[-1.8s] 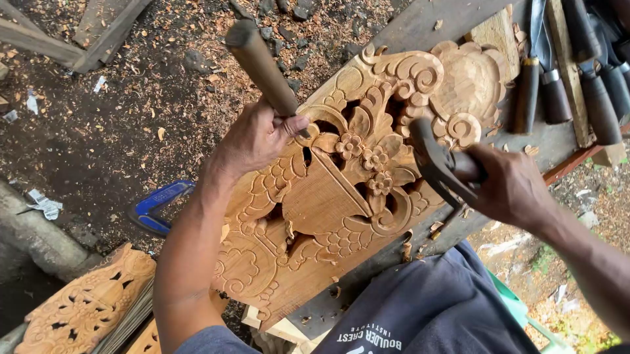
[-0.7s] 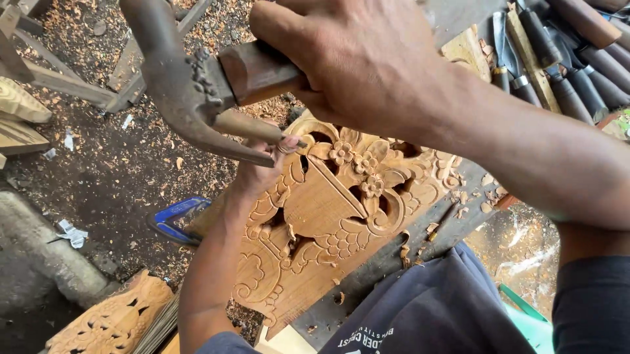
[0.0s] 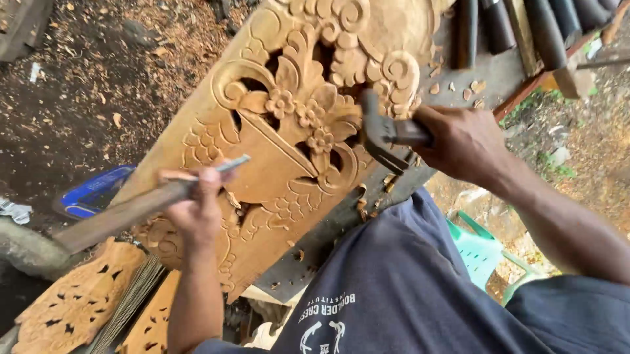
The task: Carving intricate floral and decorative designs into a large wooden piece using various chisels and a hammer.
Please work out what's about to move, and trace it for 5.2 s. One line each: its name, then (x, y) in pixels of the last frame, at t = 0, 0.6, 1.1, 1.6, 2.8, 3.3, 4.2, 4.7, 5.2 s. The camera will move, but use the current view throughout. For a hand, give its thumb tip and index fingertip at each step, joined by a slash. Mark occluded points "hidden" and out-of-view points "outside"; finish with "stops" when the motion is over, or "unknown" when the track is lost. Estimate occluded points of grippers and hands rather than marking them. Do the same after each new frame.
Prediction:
claw hammer with wooden handle: (406, 132) (398, 132) (405, 126) (397, 131) (476, 144) (480, 148) (486, 146) (482, 124) (507, 137)
narrow chisel with brown handle: (148, 205) (230, 198) (221, 214) (222, 219) outside stops
wide chisel with dark handle: hidden hidden hidden hidden outside outside outside outside (244, 249)
left hand: (206, 170)/(199, 175) (280, 183)/(275, 186) (260, 186)/(266, 196) (256, 190)/(260, 190) outside (461, 6)/outside outside outside (283, 208)/(271, 214)
right hand: (413, 137)/(419, 130) (402, 142)/(401, 126) (407, 135)/(411, 123) (395, 144)/(404, 123) (453, 138)/(457, 136) (455, 138)/(462, 134) (468, 136)/(476, 135) (456, 124)/(458, 117) (458, 152)/(464, 140)

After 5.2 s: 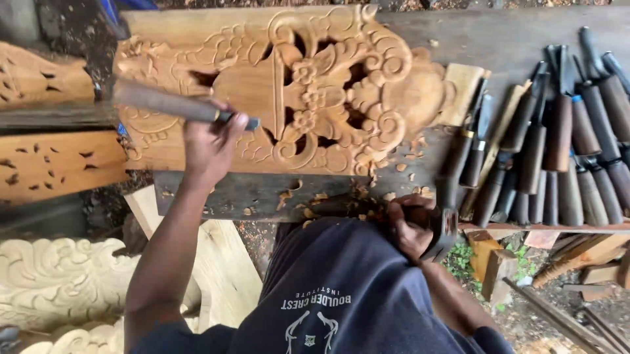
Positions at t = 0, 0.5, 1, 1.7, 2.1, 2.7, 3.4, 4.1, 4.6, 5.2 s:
claw hammer with wooden handle: (433, 221) (338, 119) (267, 64) (251, 139) (234, 93) (224, 149) (84, 115) (91, 144) (127, 157) (186, 149)
wide chisel with dark handle: (182, 106) (237, 127) (240, 137) (216, 157) (234, 142) (226, 147) (218, 151) (205, 162) (218, 172) hidden
left hand: (242, 116)/(229, 110) (266, 152)/(263, 152) (265, 155)/(259, 153) (256, 159)/(255, 159) (264, 151)/(262, 148) (261, 153)/(259, 147) (258, 152)/(255, 154) (257, 156)/(258, 155) (262, 165)/(258, 154) (270, 168)/(265, 158)
right hand: (396, 204)/(406, 200) (338, 135)/(340, 111) (272, 82)/(267, 52) (285, 123)/(255, 116) (245, 107)/(245, 83) (256, 126)/(247, 120) (109, 107)/(108, 69) (128, 117)/(96, 92) (149, 118)/(154, 110) (228, 130)/(213, 119)

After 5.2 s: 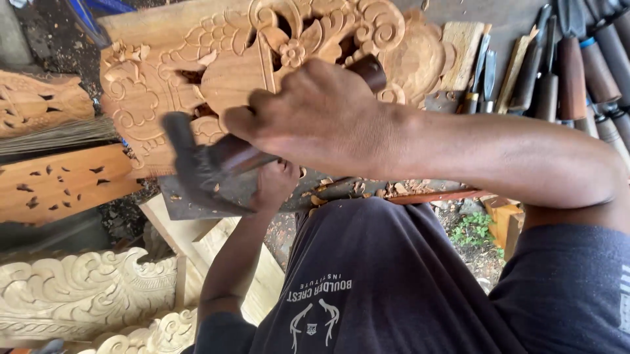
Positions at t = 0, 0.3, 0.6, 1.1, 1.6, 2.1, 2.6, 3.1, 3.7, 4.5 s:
claw hammer with wooden handle: (236, 154) (138, 210) (255, 181) (114, 199) (204, 154) (249, 149) (246, 175) (242, 174) (335, 109) (573, 252)
wide chisel with dark handle: hidden hidden hidden hidden hidden hidden hidden hidden (288, 189) (386, 191)
left hand: (300, 166)/(294, 155) (300, 159)/(295, 154) (300, 160)/(292, 153) (300, 161)/(298, 154) (291, 161)/(288, 151) (280, 163)/(275, 165) (291, 181)/(285, 167) (296, 197)/(295, 188) (321, 200)/(319, 190) (413, 211)/(404, 192)
right hand: (278, 134)/(264, 124) (157, 171)/(177, 132) (302, 150)/(281, 147) (129, 165)/(134, 111) (265, 141)/(262, 122) (266, 129)/(264, 123) (282, 143)/(269, 144) (285, 152)/(264, 149) (336, 123)/(331, 116) (511, 238)/(520, 230)

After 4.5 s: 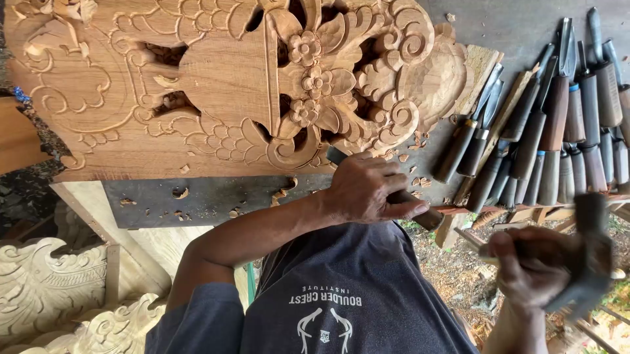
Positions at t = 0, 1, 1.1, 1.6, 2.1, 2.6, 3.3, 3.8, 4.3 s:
claw hammer with wooden handle: (556, 258) (583, 309) (506, 270) (420, 245) (430, 241) (453, 272) (410, 276) (408, 258) (408, 253)
wide chisel with dark handle: (386, 189) (394, 189) (394, 190) (387, 205) (396, 197) (379, 217) (379, 230) (386, 215) (348, 136)
left hand: (419, 215)/(402, 189) (423, 213)/(398, 192) (425, 213)/(401, 192) (406, 225)/(392, 199) (425, 214)/(397, 202) (401, 257)/(382, 223) (408, 241)/(380, 222) (410, 221)/(378, 214) (350, 125)/(349, 145)
right hand: (500, 239)/(509, 233) (521, 265)/(527, 273) (475, 241)/(493, 243) (407, 236)/(417, 230) (444, 256)/(461, 251) (424, 246)/(427, 248) (437, 272)/(423, 257) (420, 255)/(431, 256) (396, 243)/(412, 241)

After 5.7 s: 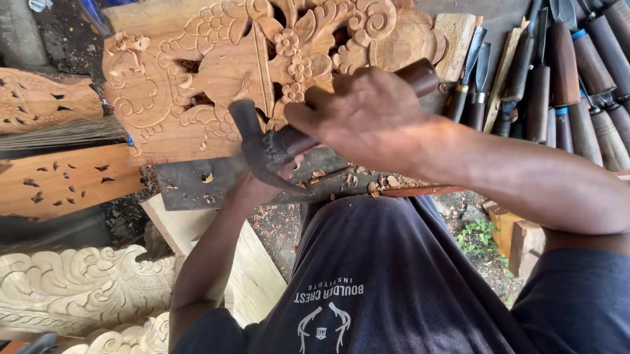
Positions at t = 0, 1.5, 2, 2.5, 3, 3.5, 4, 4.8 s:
claw hammer with wooden handle: (293, 141) (205, 143) (250, 140) (172, 181) (230, 144) (273, 125) (470, 186) (517, 230)
wide chisel with dark handle: hidden hidden hidden hidden hidden hidden (380, 175) (398, 174)
left hand: (294, 155)/(290, 134) (298, 154)/(282, 131) (287, 158)/(285, 154) (284, 145)/(276, 137) (281, 153)/(275, 147) (283, 138)/(280, 131) (370, 182)/(366, 162) (408, 189)/(407, 179)
right hand: (319, 125)/(317, 121) (225, 127)/(225, 96) (282, 122)/(278, 103) (174, 159)/(184, 115) (266, 115)/(253, 100) (309, 101)/(298, 101) (443, 206)/(451, 182) (511, 232)/(508, 225)

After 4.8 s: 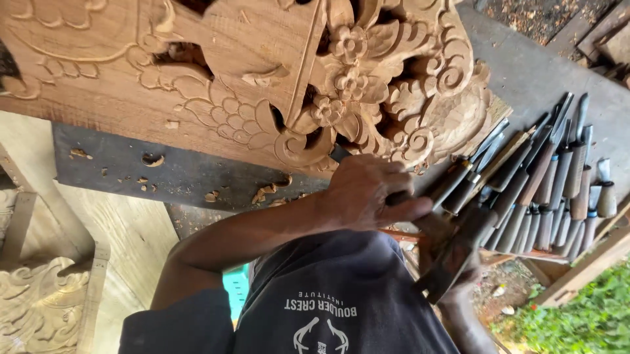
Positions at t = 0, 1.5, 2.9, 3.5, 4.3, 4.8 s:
claw hammer with wooden handle: (455, 254) (427, 199) outside hidden outside outside
wide chisel with dark handle: (399, 197) (206, 93) hidden hidden (177, 32) hidden
left hand: (420, 218)/(397, 201) (255, 86)/(236, 72) outside (266, 67)/(258, 61) (272, 41)/(268, 35) (295, 21)/(281, 10)
right hand: (452, 256)/(446, 248) (411, 213)/(416, 185) outside unknown

